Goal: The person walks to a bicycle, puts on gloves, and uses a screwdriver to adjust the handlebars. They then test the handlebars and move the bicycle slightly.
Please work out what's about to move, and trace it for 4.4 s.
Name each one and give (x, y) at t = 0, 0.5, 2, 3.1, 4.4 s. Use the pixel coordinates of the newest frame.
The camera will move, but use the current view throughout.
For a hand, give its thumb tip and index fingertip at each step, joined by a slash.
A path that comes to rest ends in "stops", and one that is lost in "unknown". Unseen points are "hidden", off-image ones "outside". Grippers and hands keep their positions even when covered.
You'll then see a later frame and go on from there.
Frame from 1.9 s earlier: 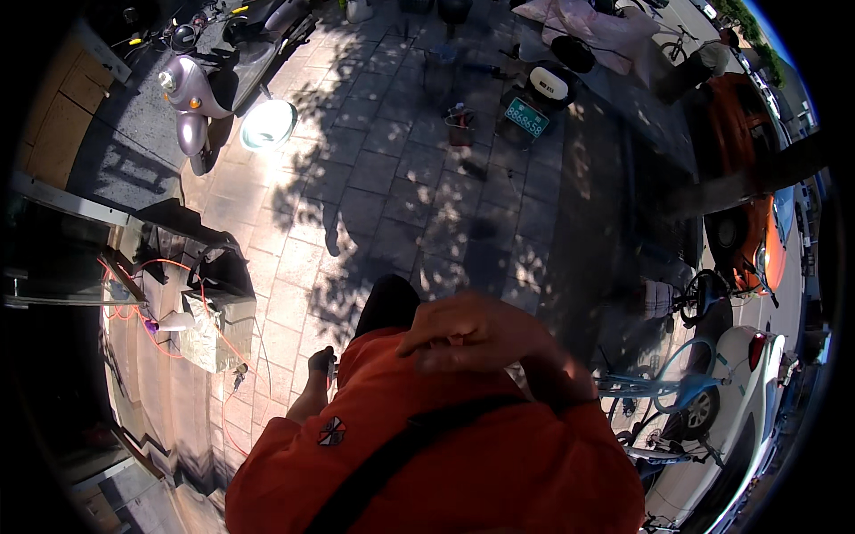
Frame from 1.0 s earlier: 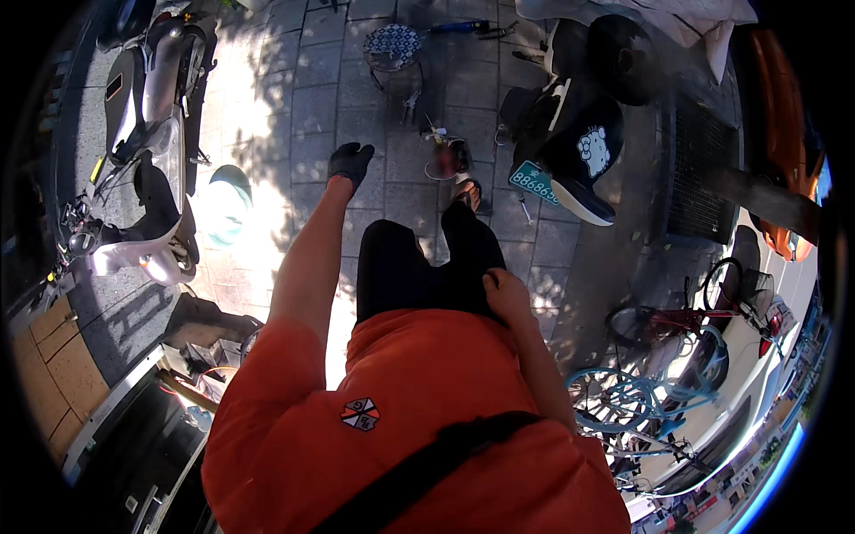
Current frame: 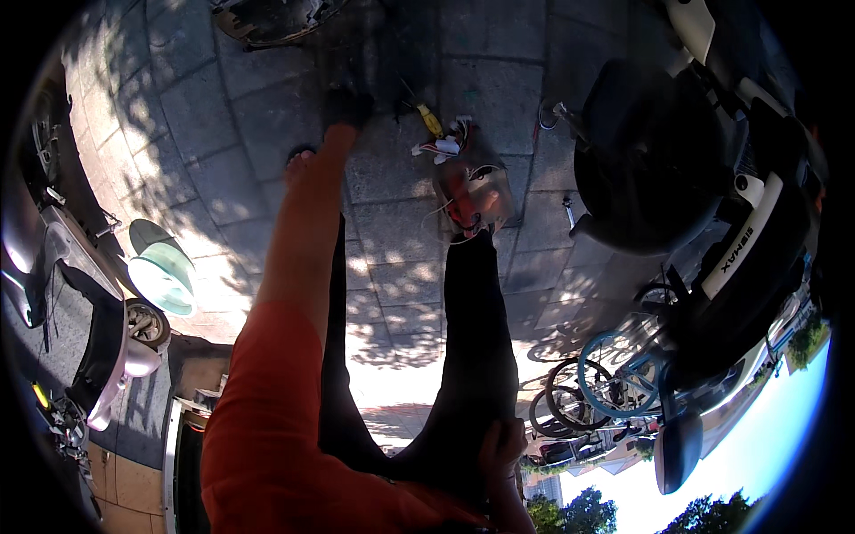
black electric scooter with pink quilted cover: (728, 140) (728, 140) (728, 140) (728, 140) (708, 18)
small tool container with tools: (470, 187) (470, 188) (156, 121) hidden hidden
metal pliers: (350, 83) (464, 231) hidden hidden hidden
left hand: (359, 93)/(356, 94) (479, 248)/(468, 247) (143, 144)/(145, 135) unknown
right hand: (496, 424)/(500, 423) (502, 410)/(506, 407) (466, 408)/(477, 396) (676, 426)/(682, 425) (669, 408)/(631, 432)

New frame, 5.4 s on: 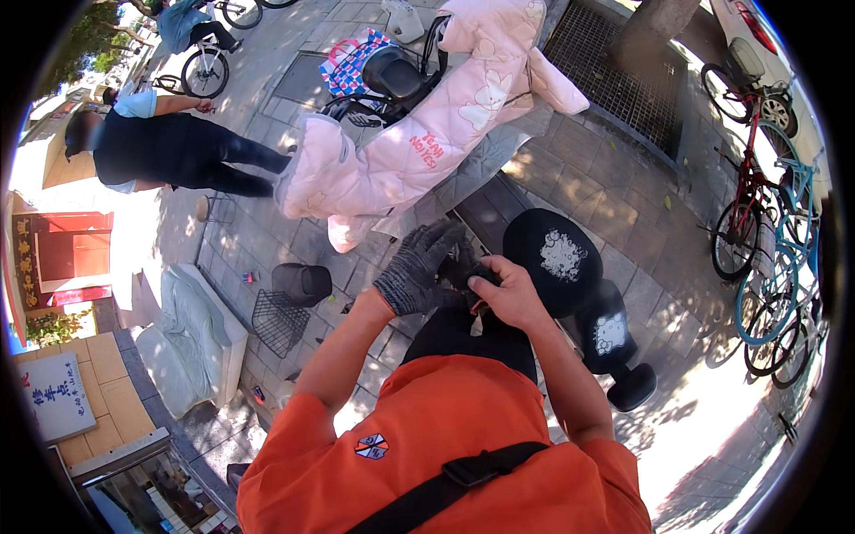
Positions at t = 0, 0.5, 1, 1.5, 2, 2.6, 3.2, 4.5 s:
black electric scooter with pink quilted cover: (508, 227) (508, 227) (508, 227) (508, 227) (469, 203) (506, 230) (496, 206) (489, 182)
dark work glove with orange cuff: (464, 274) (305, 156) (300, 163) (310, 161) (310, 132) (314, 140) (326, 136) (253, 116)
left hand: (453, 285)/(452, 231) (316, 157)/(306, 141) (314, 161)/(304, 154) (316, 154)/(305, 144) (317, 138)/(310, 131) (329, 158)/(322, 132) (332, 164)/(316, 132) (269, 133)/(260, 109)
right hand: (475, 282)/(475, 271) (446, 110)/(445, 103) (453, 110)/(456, 111) (460, 109)/(462, 106) (563, 205)/(565, 198) (648, 381)/(641, 390) (637, 382)/(642, 389) (595, 332)/(618, 347)

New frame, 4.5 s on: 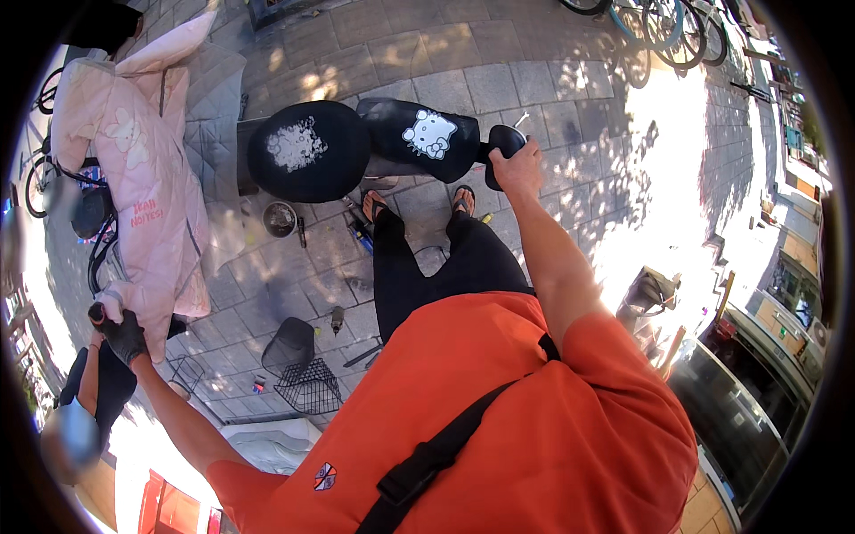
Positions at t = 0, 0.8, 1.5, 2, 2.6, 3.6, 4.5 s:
black electric scooter with pink quilted cover: (261, 150) (282, 165) (391, 129) (493, 123) (567, 162) (616, 229) (637, 280)
dark work glove with orange cuff: (101, 316) (142, 305) (234, 230) (397, 155) (584, 188) (672, 265) (708, 311)
left hand: (122, 310)/(102, 304) (164, 304)/(134, 296) (282, 222)/(244, 214) (459, 149)/(420, 143) (588, 190)/(560, 193) (667, 274)/(666, 253) (696, 325)/(704, 308)
right hand: (498, 151)/(535, 141) (521, 162)/(549, 160) (623, 203)/(637, 205) (658, 232)/(665, 237) (667, 283)/(670, 289) (646, 361)/(648, 369) (626, 401)/(625, 409)

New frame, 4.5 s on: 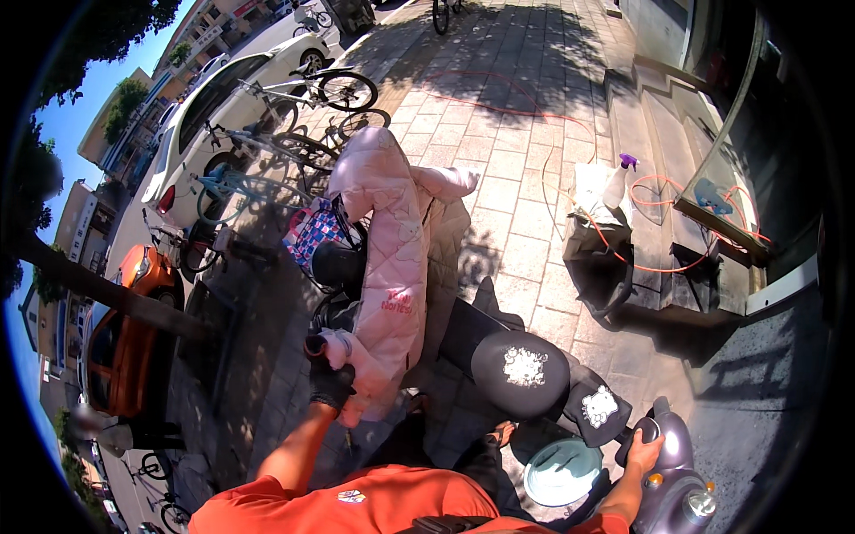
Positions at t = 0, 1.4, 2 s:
black electric scooter with pink quilted cover: (461, 340) (431, 293) (398, 250)
dark work glove with orange cuff: (315, 348) (242, 182) (248, 188)
left hand: (344, 368)/(328, 346) (250, 206)/(246, 182) (261, 208)/(253, 185)
right hand: (639, 432)/(663, 431) (569, 396)/(596, 409) (525, 358)/(551, 374)

